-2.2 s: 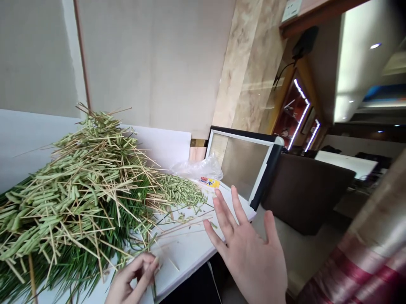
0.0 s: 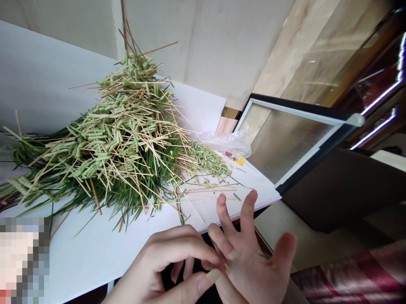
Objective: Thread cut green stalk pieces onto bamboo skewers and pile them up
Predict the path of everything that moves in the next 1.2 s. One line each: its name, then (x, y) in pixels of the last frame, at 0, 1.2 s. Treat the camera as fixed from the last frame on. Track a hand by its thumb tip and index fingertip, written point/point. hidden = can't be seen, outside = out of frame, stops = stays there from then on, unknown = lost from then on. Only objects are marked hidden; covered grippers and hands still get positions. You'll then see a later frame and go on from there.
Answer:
left hand: (214, 275)/(227, 268) (211, 301)/(227, 303)
right hand: (295, 232)/(252, 192) (291, 235)/(233, 202)

